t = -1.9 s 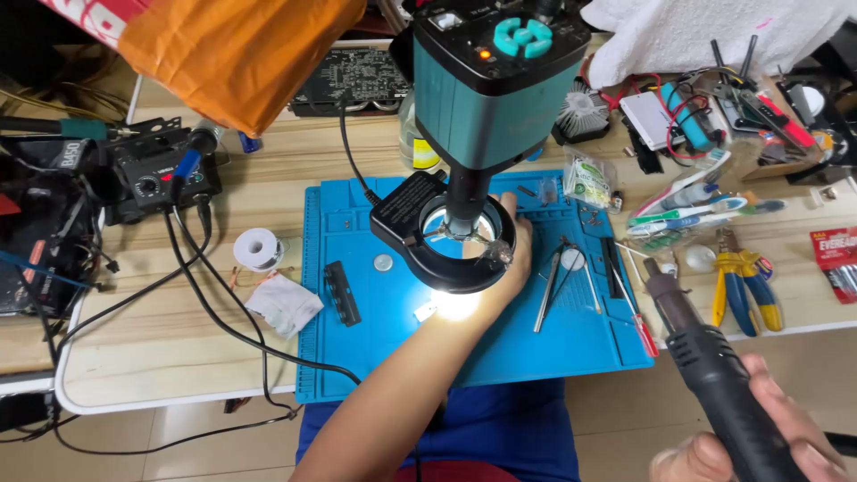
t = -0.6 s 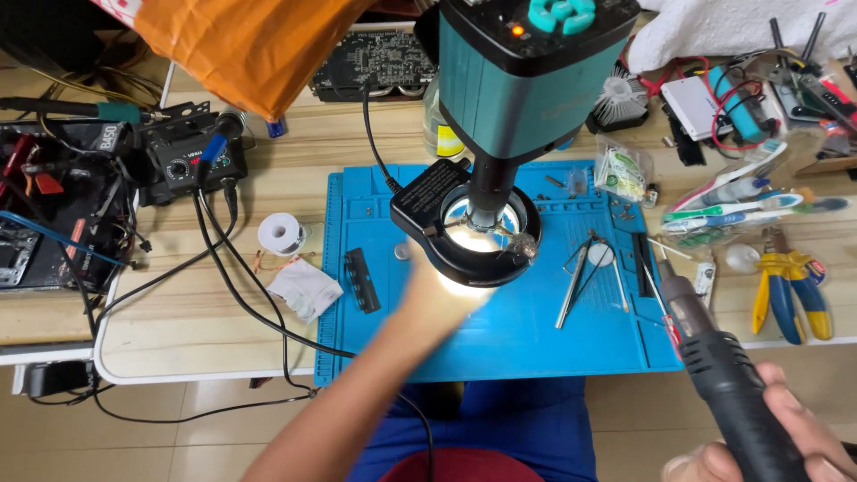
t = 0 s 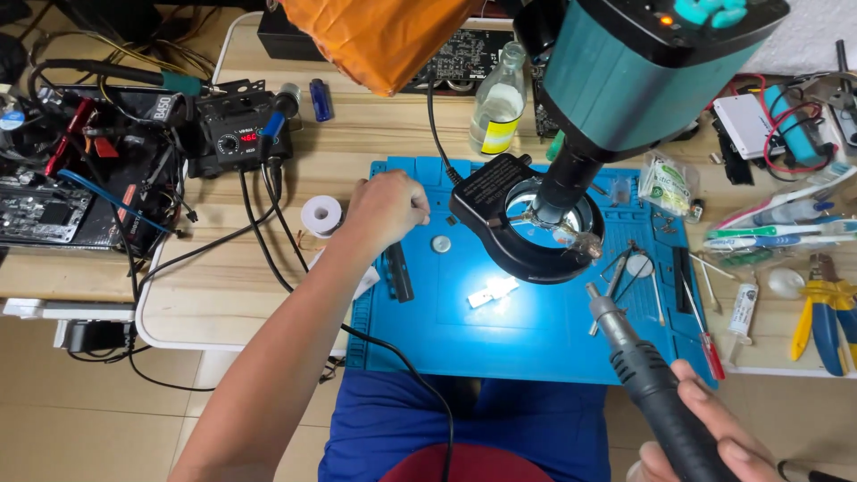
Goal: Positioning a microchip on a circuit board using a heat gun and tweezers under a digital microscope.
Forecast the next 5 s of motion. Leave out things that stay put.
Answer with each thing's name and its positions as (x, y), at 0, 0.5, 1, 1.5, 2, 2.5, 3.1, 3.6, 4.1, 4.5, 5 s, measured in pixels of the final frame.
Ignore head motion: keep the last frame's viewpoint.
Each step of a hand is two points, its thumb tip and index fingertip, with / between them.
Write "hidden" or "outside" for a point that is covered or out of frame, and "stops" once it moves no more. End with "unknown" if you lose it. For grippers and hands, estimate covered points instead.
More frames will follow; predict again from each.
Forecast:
black hot air gun: (663, 408) (670, 393) (677, 369) (664, 364) (659, 367) (652, 363) (646, 345) (662, 348) (657, 354) (645, 349) (645, 349)
left hand: (425, 220)/(425, 221) (416, 213)/(418, 220) (477, 313)/(459, 304) (472, 311)/(462, 303) (471, 311)/(464, 303) (468, 309)/(460, 297) (465, 307)/(462, 299) (457, 310)/(456, 292) (450, 315)/(455, 315) stops
right hand: (729, 453)/(697, 395) (644, 401)/(717, 378) (593, 355)/(643, 323) (574, 348)/(622, 317) (567, 350)/(615, 321) (567, 346)/(609, 313) (578, 342)/(587, 301) (588, 341)/(606, 303) (576, 341)/(611, 301) (567, 341)/(597, 303) (566, 340)/(600, 303)

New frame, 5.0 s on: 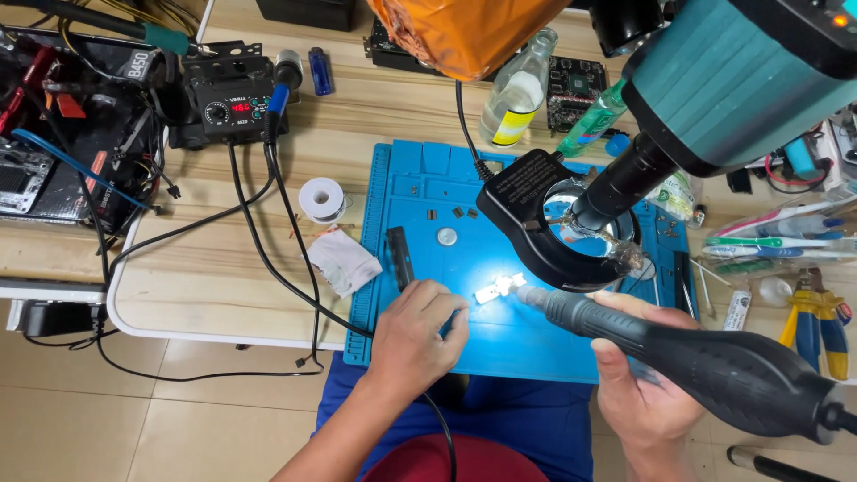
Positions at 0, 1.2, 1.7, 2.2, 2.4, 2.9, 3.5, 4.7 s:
black hot air gun: (680, 355) (680, 345) (676, 339) (681, 338) (690, 344) (682, 350) (681, 344) (706, 339)
left hand: (459, 307)/(464, 310) (463, 306)/(468, 308) (480, 309)/(472, 297) (478, 312)/(468, 298) (467, 320)/(460, 283) (462, 325)/(456, 331) stops
right hand: (597, 341)/(632, 305) (606, 339)/(614, 302) (617, 335)/(623, 301) (618, 336)/(623, 300) (625, 342)/(626, 303) (618, 348)/(624, 310) (618, 340)/(618, 304) (635, 335)/(663, 298)

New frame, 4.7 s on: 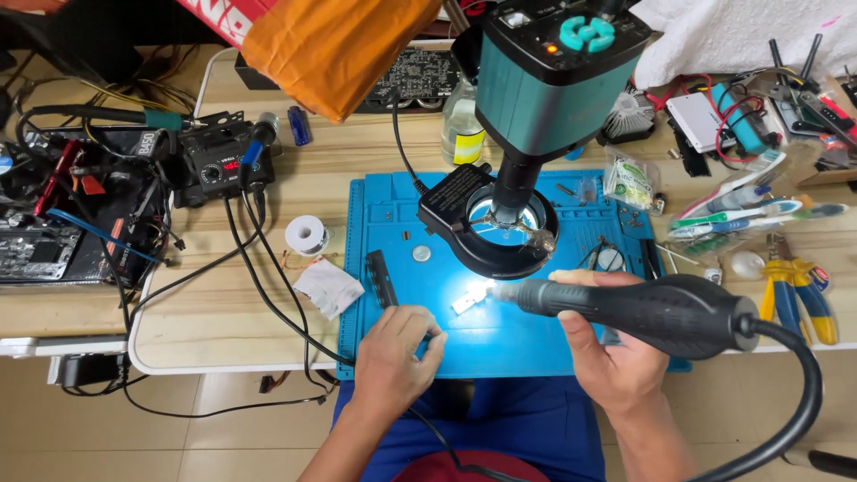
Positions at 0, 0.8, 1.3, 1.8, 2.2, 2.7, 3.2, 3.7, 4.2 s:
black hot air gun: (627, 309) (598, 312) (603, 309) (606, 309) (601, 310) (614, 311) stops
left hand: (437, 334)/(432, 339) (404, 314)/(396, 297) (400, 307)/(392, 289) (399, 309)/(392, 297) stops
right hand: (566, 314)/(588, 278) (540, 322)/(559, 282) (545, 315)/(555, 282) (544, 314)/(567, 276) (540, 316)/(565, 277) (549, 312)/(570, 278) (553, 318)/(578, 280) (560, 318)/(575, 282) (562, 318)/(567, 284)

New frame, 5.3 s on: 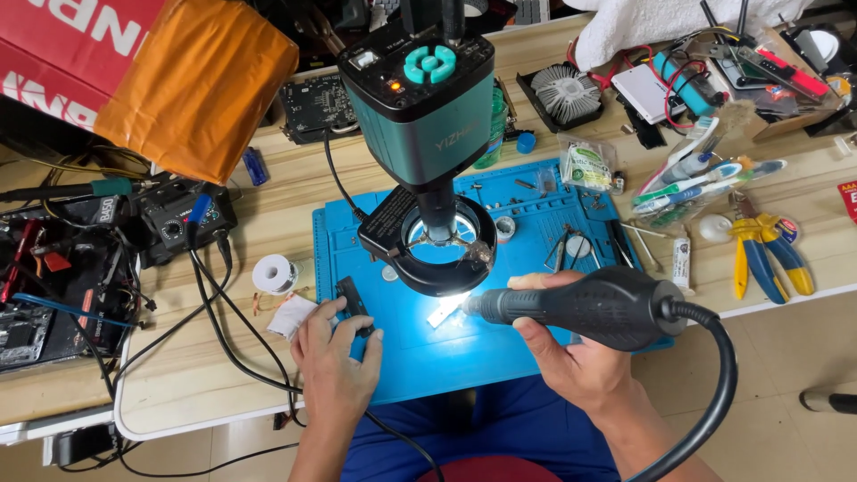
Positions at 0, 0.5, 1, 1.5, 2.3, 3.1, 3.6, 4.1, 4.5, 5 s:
black hot air gun: (578, 307) (582, 306) (582, 307) (568, 318) (582, 325) (589, 330) (579, 315) (572, 305) (569, 299) (567, 296)
right hand: (521, 322)/(520, 293) (525, 321)/(526, 290) (522, 323)/(523, 290) (513, 336)/(512, 303) (530, 342)/(530, 308) (535, 344)/(537, 308) (527, 331)/(529, 300) (520, 324)/(521, 296) (517, 317)/(516, 294) (514, 317)/(516, 290)

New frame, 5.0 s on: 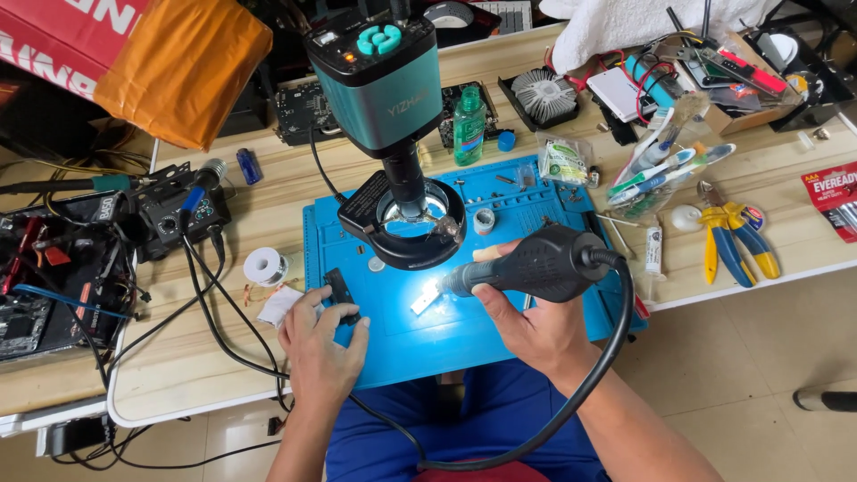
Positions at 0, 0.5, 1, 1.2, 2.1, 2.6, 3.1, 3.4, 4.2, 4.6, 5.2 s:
black hot air gun: (529, 266) (520, 273) (515, 275) (514, 274) (518, 273) (516, 273) (525, 269) (517, 277) (520, 285) (531, 280) (530, 279)
right hand: (480, 288)/(482, 263) (473, 293)/(478, 266) (472, 295)/(481, 264) (470, 296)/(481, 266) (472, 294)/(482, 270) (471, 293)/(481, 269) (483, 287)/(491, 265) (472, 298)/(482, 272) (476, 303)/(489, 276) (484, 297)/(497, 270) (487, 298)/(499, 273)

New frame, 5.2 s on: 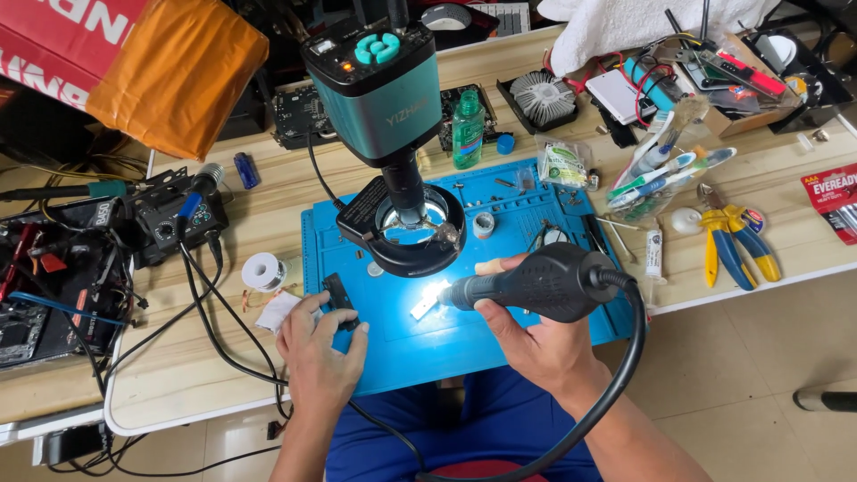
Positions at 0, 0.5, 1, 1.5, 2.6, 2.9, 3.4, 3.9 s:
left hand: (363, 329)/(355, 319) (365, 329)/(355, 317) (402, 333)/(391, 318) (402, 338)/(392, 327) stops
right hand: (487, 305)/(499, 279) (490, 302)/(496, 273) (479, 300)/(495, 265) (476, 297)/(476, 277) (477, 302)/(478, 276) (477, 305)/(482, 278) stops

